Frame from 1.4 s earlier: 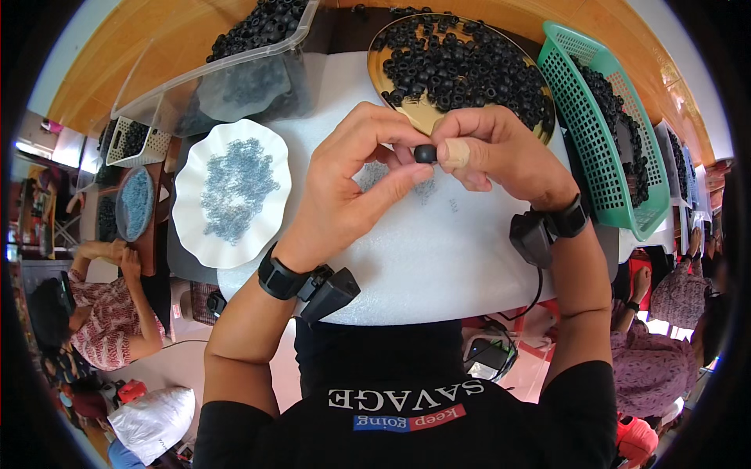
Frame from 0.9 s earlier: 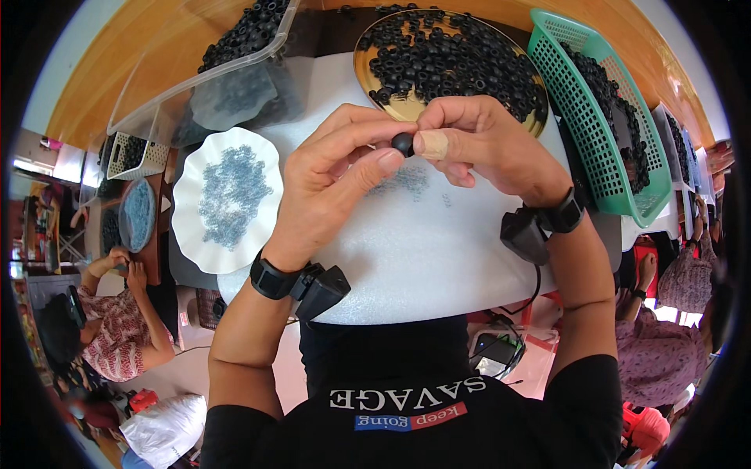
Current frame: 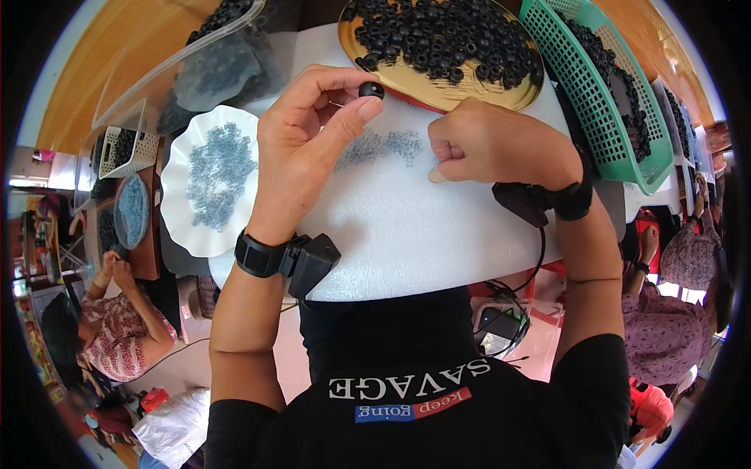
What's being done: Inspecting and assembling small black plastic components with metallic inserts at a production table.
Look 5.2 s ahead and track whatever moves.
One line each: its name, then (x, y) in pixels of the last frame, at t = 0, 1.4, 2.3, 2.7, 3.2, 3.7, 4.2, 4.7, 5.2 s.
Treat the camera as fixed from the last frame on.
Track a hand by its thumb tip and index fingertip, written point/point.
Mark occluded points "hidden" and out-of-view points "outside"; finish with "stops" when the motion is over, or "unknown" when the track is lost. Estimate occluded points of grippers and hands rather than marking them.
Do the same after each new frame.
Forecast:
round black plastic housing: (371, 90) hidden (325, 61) (330, 65) (331, 68) (331, 71) (364, 194) (381, 188) (386, 190)
tiny metal spring: hidden hidden hidden hidden hidden hidden (396, 168) (386, 183) (386, 188)
left hand: (375, 109)/(372, 83) (349, 72)/(348, 55) (312, 76)/(321, 54) (319, 81)/(330, 55) (327, 83)/(334, 58) (328, 83)/(334, 61) (359, 202)/(368, 179) (378, 200)/(384, 175) (388, 205)/(388, 179)
right hand: (449, 169)/(463, 158) (420, 220)/(413, 210) (438, 128)/(434, 125) (430, 125)/(425, 120) (434, 155)/(422, 151) (423, 169)/(409, 165) (426, 168)/(403, 163) (399, 179)/(387, 175) (391, 182)/(391, 175)

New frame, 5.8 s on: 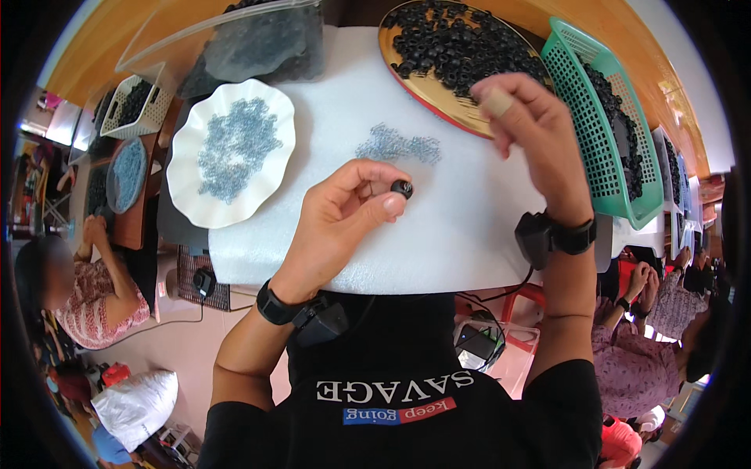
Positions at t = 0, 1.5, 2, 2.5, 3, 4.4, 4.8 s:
small black plastic insert: hidden hidden hidden (435, 139) (407, 148) (411, 137) (414, 138)
left hand: (401, 202)/(402, 181) (396, 203)/(399, 183) (395, 203)/(399, 183) (386, 194)/(392, 170) unknown
right hand: (487, 100)/(470, 98) (478, 96)/(466, 87) (475, 106)/(464, 99) (447, 154)/(430, 135) (422, 162)/(403, 138) (423, 146)/(408, 129) (425, 149)/(412, 130)

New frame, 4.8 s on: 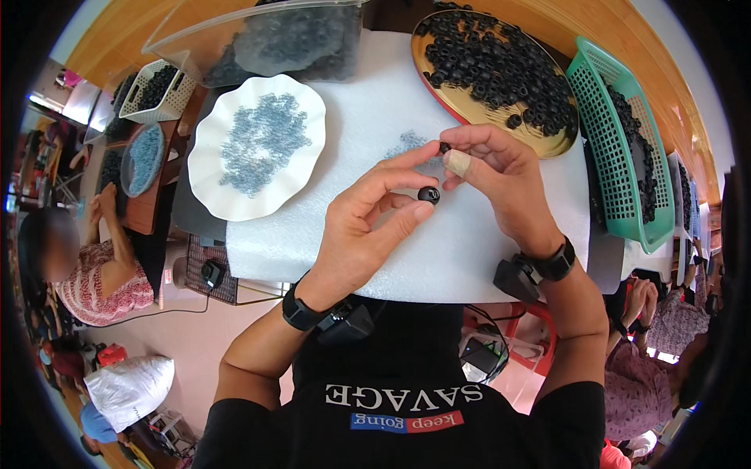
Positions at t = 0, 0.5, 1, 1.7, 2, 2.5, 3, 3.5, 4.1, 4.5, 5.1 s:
round black plastic housing: (428, 195) (416, 168) (427, 181) (434, 189) (436, 191) (436, 194) (437, 196) (445, 195) (457, 195) (462, 199) (458, 161)
small black plastic insert: (445, 148) (452, 158) (449, 173) (446, 190) (447, 191) (446, 196) (450, 197) (459, 200) (472, 197) (474, 199) hidden
tiny metal spring: (433, 193) (420, 165) (433, 180) hidden hidden hidden hidden hidden hidden hidden hidden
left hand: (426, 210)/(434, 179) (411, 177)/(419, 161) (426, 192)/(432, 174) (435, 201)/(436, 181) (435, 203)/(438, 184) (438, 206)/(438, 187) (435, 210)/(443, 196) (440, 209)/(452, 188) (458, 210)/(474, 172) (455, 211)/(472, 174) (447, 190)/(462, 140)
right hand: (455, 160)/(443, 140) (465, 165)/(443, 150) (463, 177)/(449, 161) (457, 195)/(448, 181) (456, 196)/(450, 182) (453, 202)/(446, 189) (455, 202)/(450, 188) (465, 198)/(437, 207) (487, 190)/(444, 208) (492, 200)/(439, 207) (481, 158)/(444, 164)

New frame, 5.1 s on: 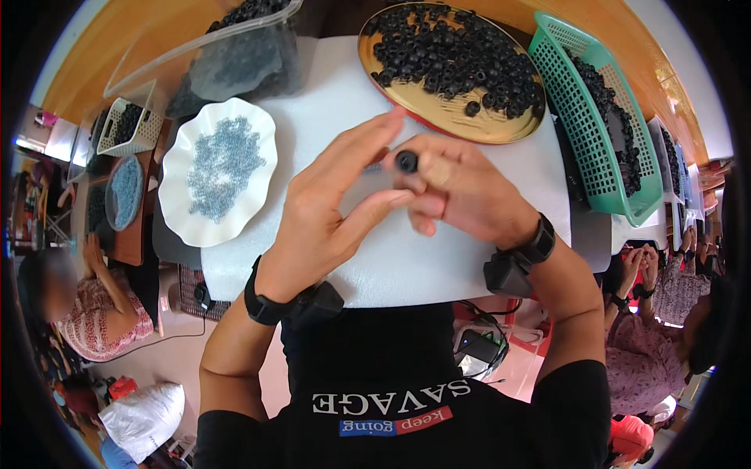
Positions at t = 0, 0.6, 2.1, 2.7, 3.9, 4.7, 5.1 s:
round black plastic housing: hidden hidden (357, 215) (359, 233) (355, 228) (369, 219) (383, 203)
left hand: (400, 193)/(408, 139) (410, 239)/(418, 219) (359, 223)/(355, 195) (359, 249)/(360, 223) (356, 246)/(356, 219) (369, 233)/(369, 209) (384, 217)/(385, 195)
right hand: (429, 156)/(395, 167) (529, 70)/(514, 62) (450, 123)/(444, 114) (432, 174)/(432, 167) (441, 170)/(432, 162) (430, 169)/(425, 162) (427, 170)/(418, 165)

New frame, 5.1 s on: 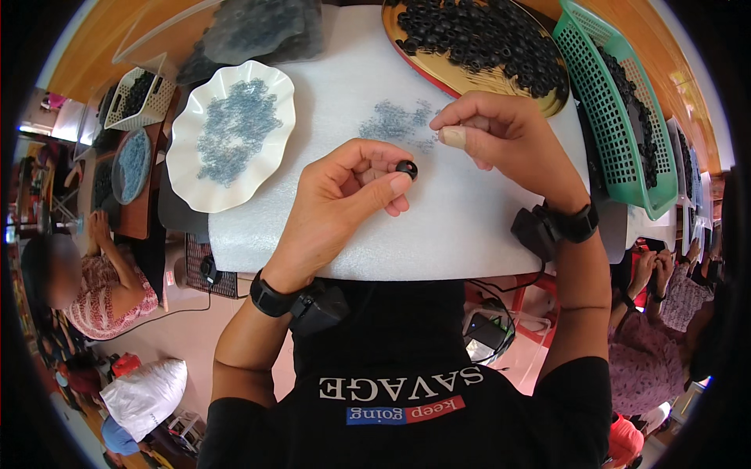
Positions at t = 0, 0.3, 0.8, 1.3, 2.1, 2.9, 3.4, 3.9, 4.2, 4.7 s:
round black plastic housing: (406, 170) (415, 161) (429, 192) (415, 183) (417, 186) (419, 189) (417, 188) (416, 187) (411, 179) (387, 160)
small black plastic insert: hidden hidden hidden hidden hidden hidden hidden hidden (450, 76) (411, 122)
tiny metal spring: (435, 136) (423, 155) (422, 170) (420, 184) (422, 186) (423, 188) (421, 187) (420, 186) (415, 178) (391, 157)
left hand: (407, 184)/(408, 162) (416, 175)/(416, 153) (425, 199)/(430, 177) (413, 195)/(414, 176) (415, 198)/(419, 181) (418, 203)/(421, 183) (416, 200)/(418, 181) (414, 199)/(417, 180) (410, 194)/(411, 172) (390, 177)/(393, 145)
right hand: (452, 139)/(442, 134) (440, 161)/(432, 150) (437, 196)/(447, 180) (524, 65)/(516, 63) (514, 48)/(514, 48) (499, 70)/(484, 57) (494, 62)/(487, 53) (474, 71)/(464, 67) (465, 79)/(456, 71) (428, 126)/(411, 113)

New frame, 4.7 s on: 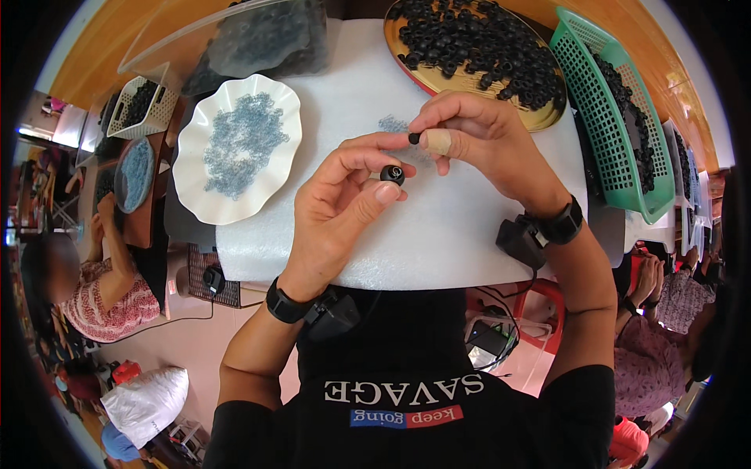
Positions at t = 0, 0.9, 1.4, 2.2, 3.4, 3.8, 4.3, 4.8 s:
round black plastic housing: (392, 175) (398, 177) (395, 176) (393, 165) (409, 170) (410, 175) (411, 177) (410, 163)
small black plastic insert: (414, 137) (420, 133) (415, 142) (406, 159) (418, 166) (421, 174) (424, 178) (424, 161)
left hand: (395, 192)/(398, 160) (402, 193)/(403, 165) (397, 190)/(401, 161) (391, 176)/(395, 157) (408, 184)/(411, 164) (405, 184)/(416, 159) (402, 182)/(417, 157) (410, 181)/(416, 143)
right hand: (431, 141)/(414, 129) (426, 142)/(415, 120) (427, 146)/(409, 133) (420, 160)/(403, 149) (433, 174)/(426, 160) (432, 176)/(428, 166) (427, 172)/(408, 163) (433, 153)/(402, 152)

